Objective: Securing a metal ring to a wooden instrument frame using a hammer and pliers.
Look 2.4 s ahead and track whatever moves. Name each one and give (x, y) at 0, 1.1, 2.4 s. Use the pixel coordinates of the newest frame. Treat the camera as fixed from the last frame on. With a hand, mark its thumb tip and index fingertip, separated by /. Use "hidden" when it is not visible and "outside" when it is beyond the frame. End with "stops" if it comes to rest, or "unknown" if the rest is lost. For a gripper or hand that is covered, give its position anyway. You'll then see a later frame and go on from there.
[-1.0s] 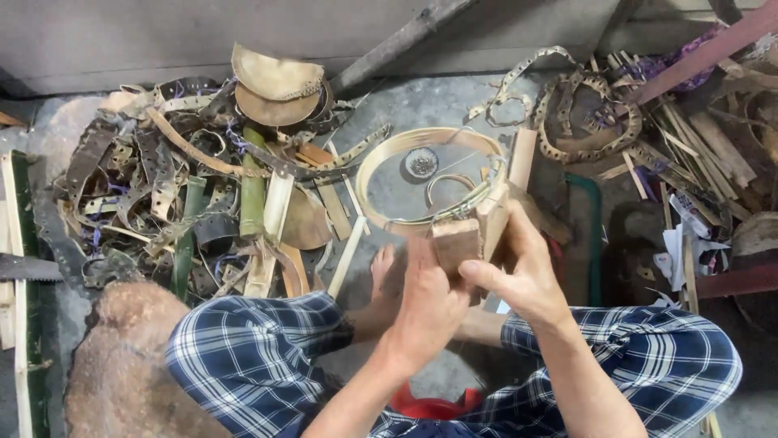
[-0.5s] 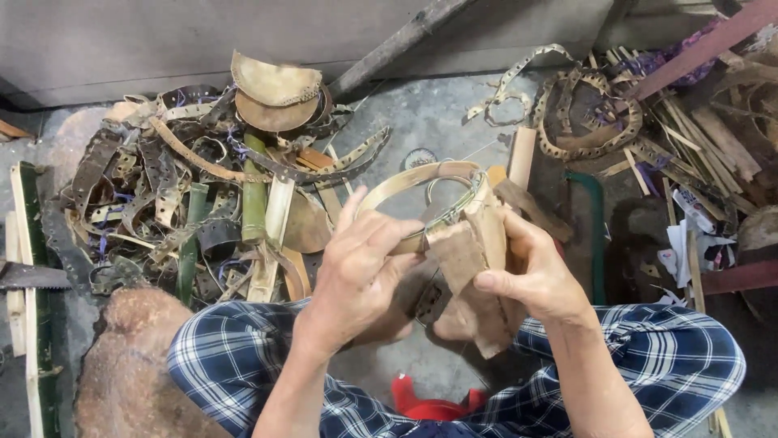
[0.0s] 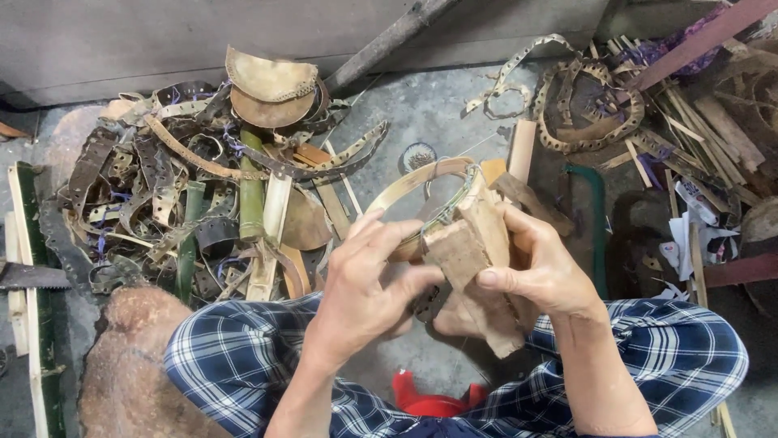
wooden block clamp with bamboo hoop: (470, 252) (388, 198) (462, 214)
left hand: (446, 279)/(431, 233) (293, 191)/(293, 201) (424, 274)/(421, 257)
right hand: (476, 282)/(470, 226) (481, 292)/(492, 172) (531, 214)/(523, 161)

